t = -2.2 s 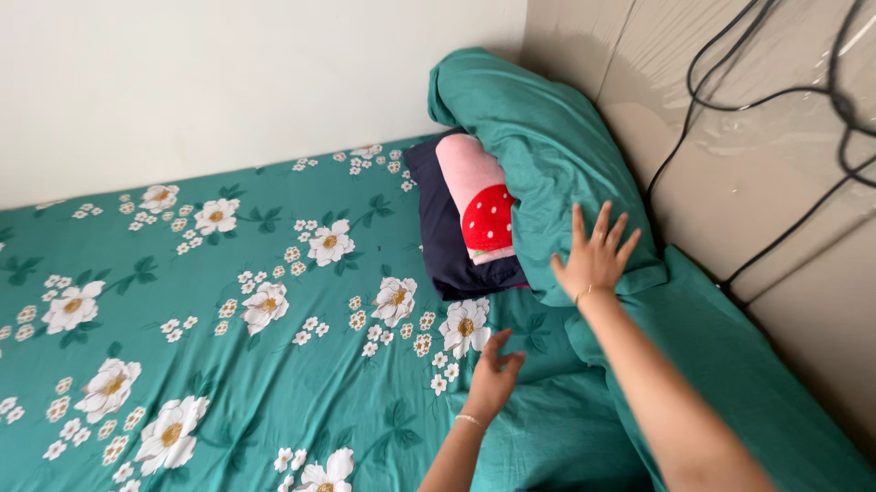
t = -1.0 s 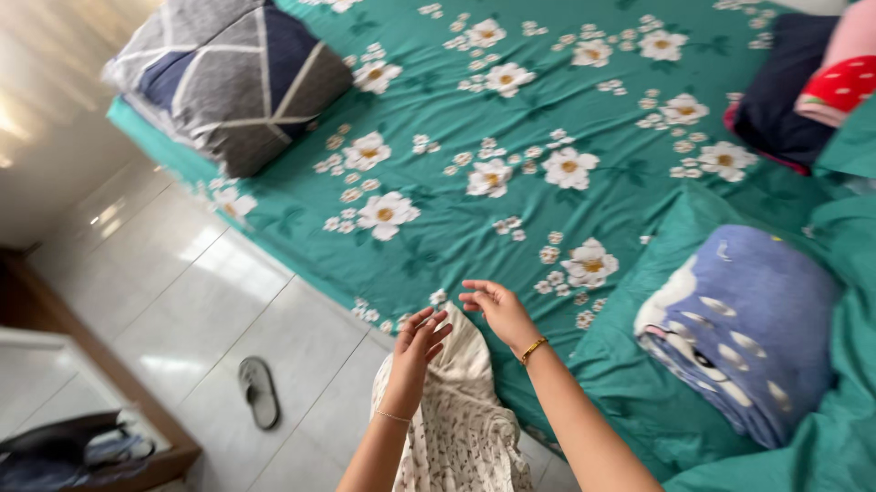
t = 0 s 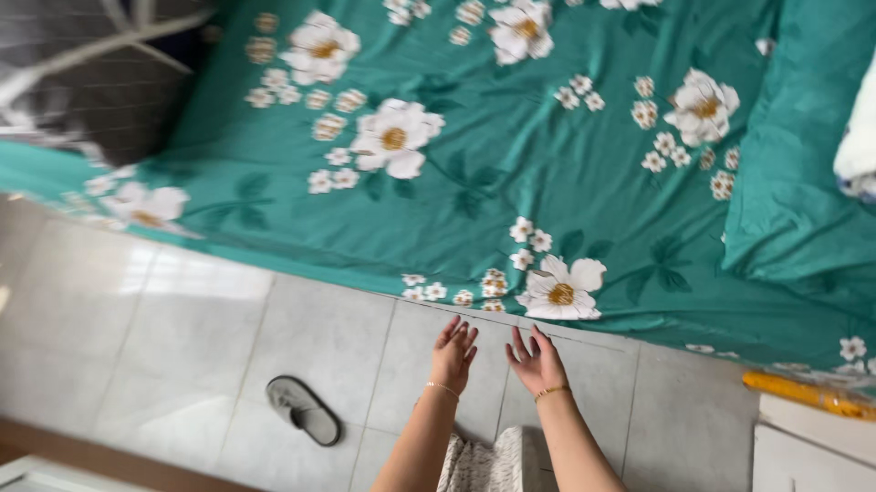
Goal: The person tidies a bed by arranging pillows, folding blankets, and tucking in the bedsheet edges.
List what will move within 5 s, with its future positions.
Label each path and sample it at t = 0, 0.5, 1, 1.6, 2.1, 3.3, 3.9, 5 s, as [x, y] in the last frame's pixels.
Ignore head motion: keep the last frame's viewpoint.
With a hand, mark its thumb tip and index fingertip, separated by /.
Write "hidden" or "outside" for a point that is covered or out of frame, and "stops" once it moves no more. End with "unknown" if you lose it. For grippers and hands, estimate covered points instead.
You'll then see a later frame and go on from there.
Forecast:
teal floral bedsheet: [465, 164] [488, 230] [535, 249] [570, 235] [612, 285] outside stops
left hand: [462, 331]/[459, 316] [470, 311]/[468, 317] [523, 321]/[520, 323] [620, 334]/[626, 334] [766, 375]/[760, 369] [528, 382]/[536, 378] [237, 472]/[252, 463] outside
right hand: [533, 334]/[544, 329] [531, 310]/[531, 316] [590, 332]/[592, 331] [696, 344]/[691, 340] [802, 396]/[784, 388] [587, 384]/[575, 389] [282, 349]/[282, 359] outside

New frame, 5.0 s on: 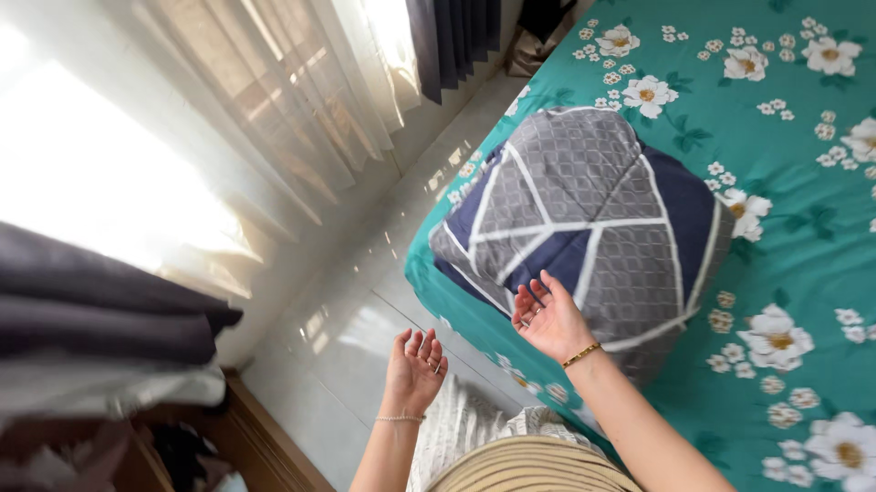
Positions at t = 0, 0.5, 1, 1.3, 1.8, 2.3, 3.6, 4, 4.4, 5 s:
teal floral bedsheet: [760, 205] [760, 205] [760, 205] [760, 205] [760, 205] [512, 171] [525, 159] [533, 151] [544, 148] [567, 135]
left hand: [409, 332]/[419, 338] [438, 196]/[444, 216] [406, 162]/[411, 175] [426, 119]/[425, 128] [448, 157]/[452, 165] [494, 148]/[499, 172] [498, 142]/[504, 152] [518, 74]/[525, 101] [514, 92]/[517, 119] [549, 54]/[550, 77]
right hand: [543, 275]/[535, 286] [527, 209]/[511, 217] [488, 179]/[480, 179] [466, 177]/[464, 176] [439, 197]/[447, 206] [475, 183]/[472, 186] [478, 152]/[475, 154] [493, 148]/[492, 149] [490, 154]/[491, 154] [526, 105]/[518, 105]

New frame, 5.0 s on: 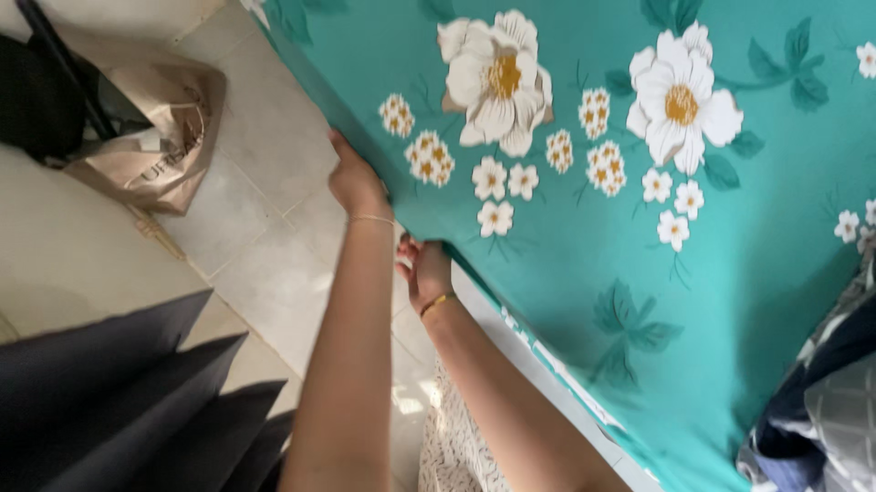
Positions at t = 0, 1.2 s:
teal floral bedsheet: [589, 205] outside
left hand: [330, 130]/[374, 149] outside/[264, 9]
right hand: [422, 228]/[416, 243] [303, 95]/[295, 104]

